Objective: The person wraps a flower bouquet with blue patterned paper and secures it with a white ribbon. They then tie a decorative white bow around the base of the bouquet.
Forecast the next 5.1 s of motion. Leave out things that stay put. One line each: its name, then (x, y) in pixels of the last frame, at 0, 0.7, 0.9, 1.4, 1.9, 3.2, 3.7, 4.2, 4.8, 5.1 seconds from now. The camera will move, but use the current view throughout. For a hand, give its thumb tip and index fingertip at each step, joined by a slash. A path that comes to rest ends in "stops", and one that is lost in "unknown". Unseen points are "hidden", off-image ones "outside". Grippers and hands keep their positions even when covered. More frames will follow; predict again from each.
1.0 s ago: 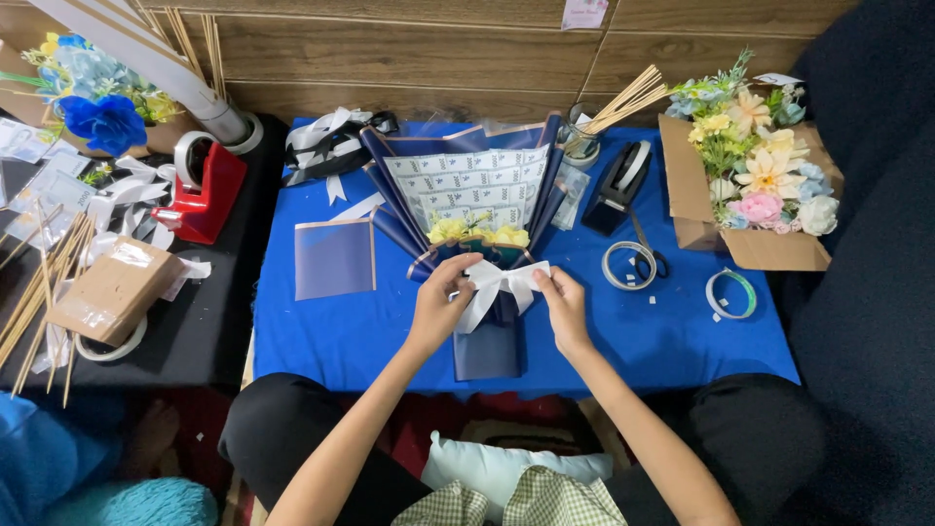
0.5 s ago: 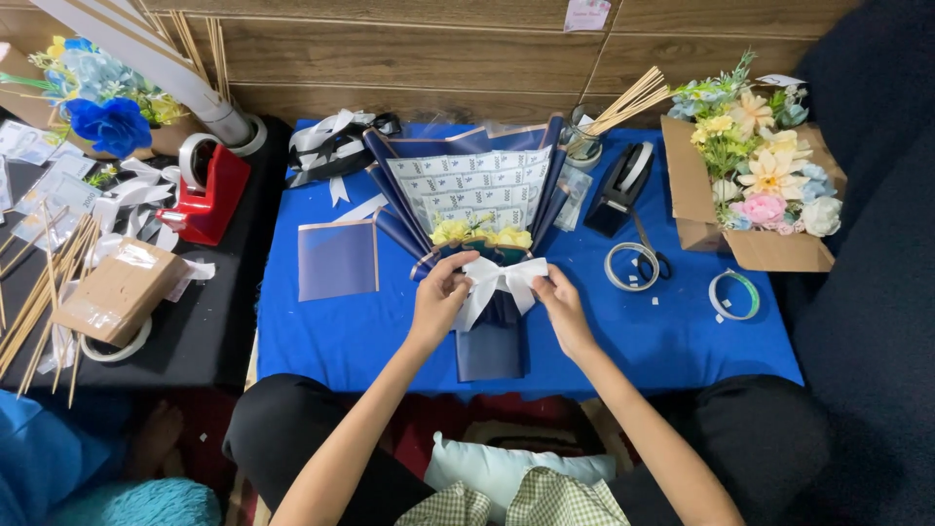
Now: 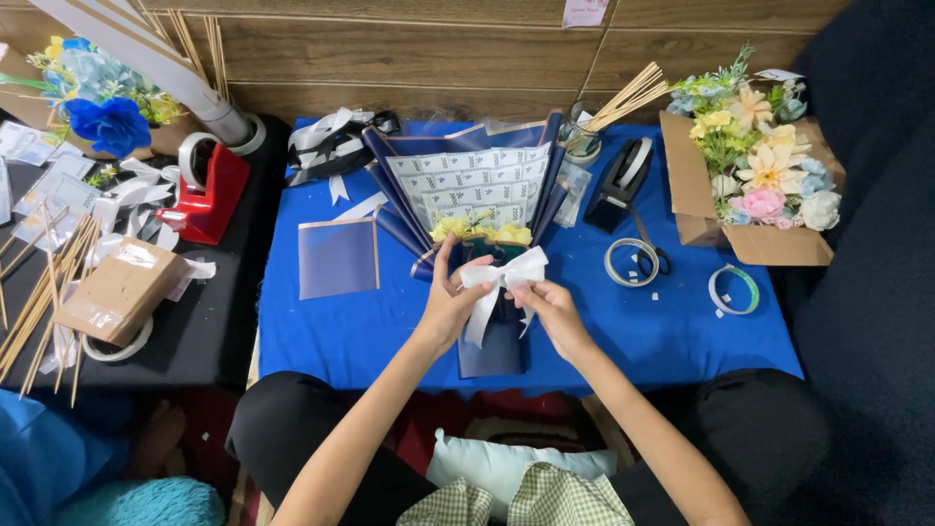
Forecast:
white ribbon bow: (501, 275) (491, 282) (486, 280) (482, 277) (483, 273) (487, 279) (489, 278) (519, 288) stops
left hand: (492, 283)/(455, 234) (494, 284)/(493, 273) (490, 282)/(490, 277) (482, 278)/(483, 275) (484, 274)/(482, 267) (490, 279)/(487, 272) (492, 280)/(484, 270) (504, 291)/(505, 284) (496, 287)/(493, 278) (489, 287)/(467, 263)
right hand: (513, 286)/(512, 296) (510, 296)/(506, 299) (509, 295)/(504, 300) (497, 303)/(499, 313) (529, 287)/(530, 276) (488, 322)/(488, 329) (537, 286)/(527, 297) (540, 275)/(538, 282) (536, 277)/(537, 283) (543, 273)/(542, 282)

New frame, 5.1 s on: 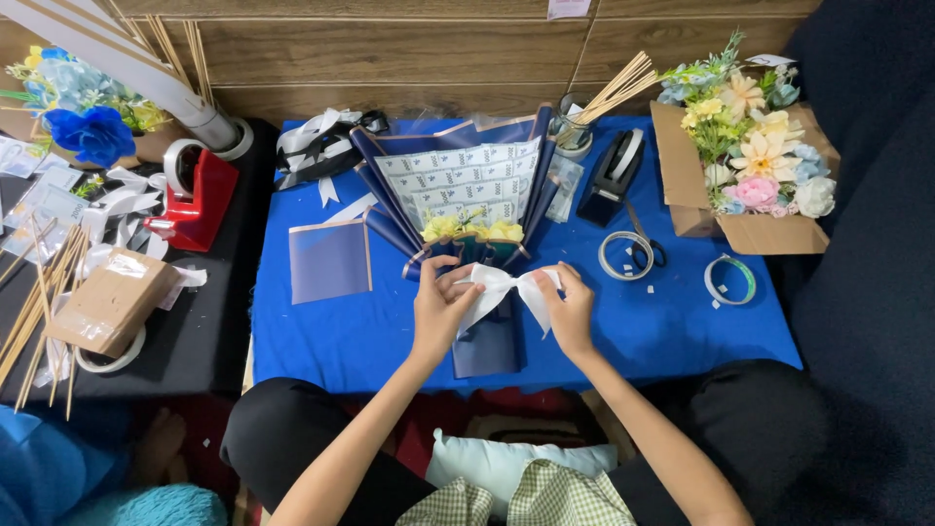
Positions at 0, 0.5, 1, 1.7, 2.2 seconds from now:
white ribbon bow: (514, 282) (514, 279) (510, 276) (508, 281) (492, 293)
left hand: (481, 287)/(458, 263) (478, 284)/(483, 271) (476, 285)/(478, 267) (488, 287)/(464, 240) (517, 302)/(471, 239)
right hand: (535, 270)/(535, 279) (537, 269)/(534, 277) (537, 268)/(533, 271) (535, 268)/(531, 269) (517, 286)/(514, 283)

